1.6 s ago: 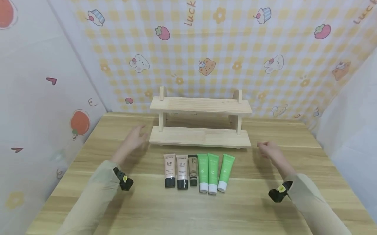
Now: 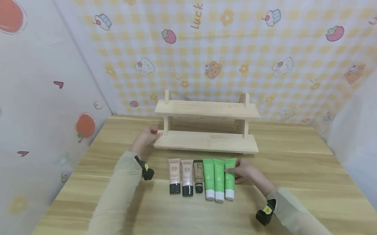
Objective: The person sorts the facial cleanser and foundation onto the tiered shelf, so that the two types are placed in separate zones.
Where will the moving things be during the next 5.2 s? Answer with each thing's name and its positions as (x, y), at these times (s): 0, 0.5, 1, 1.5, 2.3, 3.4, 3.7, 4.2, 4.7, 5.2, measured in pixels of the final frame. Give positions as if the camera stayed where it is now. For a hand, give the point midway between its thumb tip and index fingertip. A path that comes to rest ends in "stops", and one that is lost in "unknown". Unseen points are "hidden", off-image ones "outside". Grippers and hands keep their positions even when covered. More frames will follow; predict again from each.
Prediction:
green cleanser tube with white cap: (230, 179) (230, 176) (222, 166) (210, 152) (202, 144) (187, 127) (182, 119) (179, 103) (177, 91) (174, 91)
right hand: (228, 172) (228, 169) (219, 156) (207, 144) (199, 136) (184, 118) (180, 110) (176, 95) (175, 84) (171, 83)

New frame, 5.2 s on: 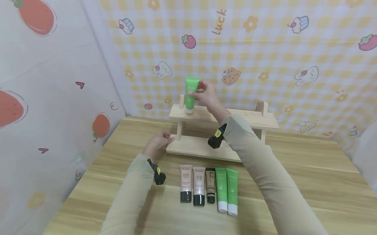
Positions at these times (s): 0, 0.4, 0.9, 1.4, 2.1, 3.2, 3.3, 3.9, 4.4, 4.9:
right hand: (189, 88) (187, 90) (188, 95) (197, 100) (200, 114) (212, 142) (213, 146) (225, 165) (234, 179) (227, 183)

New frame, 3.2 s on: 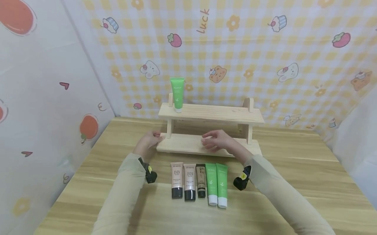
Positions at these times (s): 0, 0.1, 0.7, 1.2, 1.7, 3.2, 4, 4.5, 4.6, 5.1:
green cleanser tube with white cap: (222, 185) (222, 185) (222, 185) (222, 185) (220, 185) (221, 181) (218, 175) (216, 173) (216, 172) (215, 168)
right hand: (200, 139) (202, 143) (214, 161) (223, 174) (216, 178) (215, 173) (213, 165) (211, 163) (211, 162) (211, 159)

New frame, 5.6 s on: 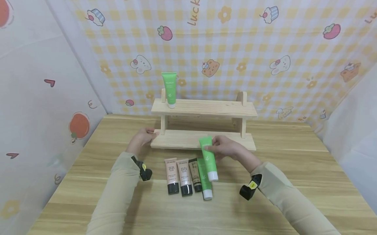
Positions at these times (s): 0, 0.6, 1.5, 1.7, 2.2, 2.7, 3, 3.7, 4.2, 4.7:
green cleanser tube with white cap: (209, 159) (208, 145) (211, 126) (213, 118) (211, 101) (212, 94) (209, 92) stops
right hand: (205, 149) (207, 136) (212, 116) (215, 109) (213, 91) (212, 84) (209, 83) (207, 84) (207, 87) (207, 88)

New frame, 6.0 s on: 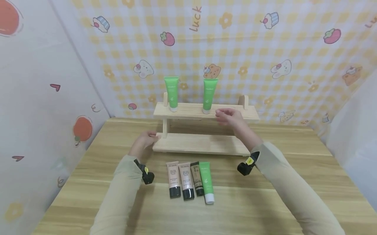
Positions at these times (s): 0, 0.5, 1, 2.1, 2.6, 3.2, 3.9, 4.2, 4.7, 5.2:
green cleanser tube with white cap: (207, 183) (207, 183) (207, 183) (207, 181) (206, 181) (208, 179) (212, 180) (213, 180) (211, 179) (213, 176)
right hand: (215, 111) (211, 128) (209, 151) (204, 178) (201, 178) (203, 175) (208, 176) (208, 175) (206, 176) (207, 173)

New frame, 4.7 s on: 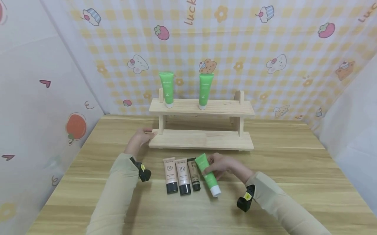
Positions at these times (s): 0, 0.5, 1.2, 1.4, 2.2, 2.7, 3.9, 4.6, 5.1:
green cleanser tube with white cap: (208, 175) (209, 172) (212, 167) (213, 163) (218, 157) (218, 152) (220, 144) (223, 138) (226, 130)
right hand: (203, 172) (204, 169) (206, 162) (208, 159) (212, 152) (213, 146) (216, 137) (219, 132) (223, 123)

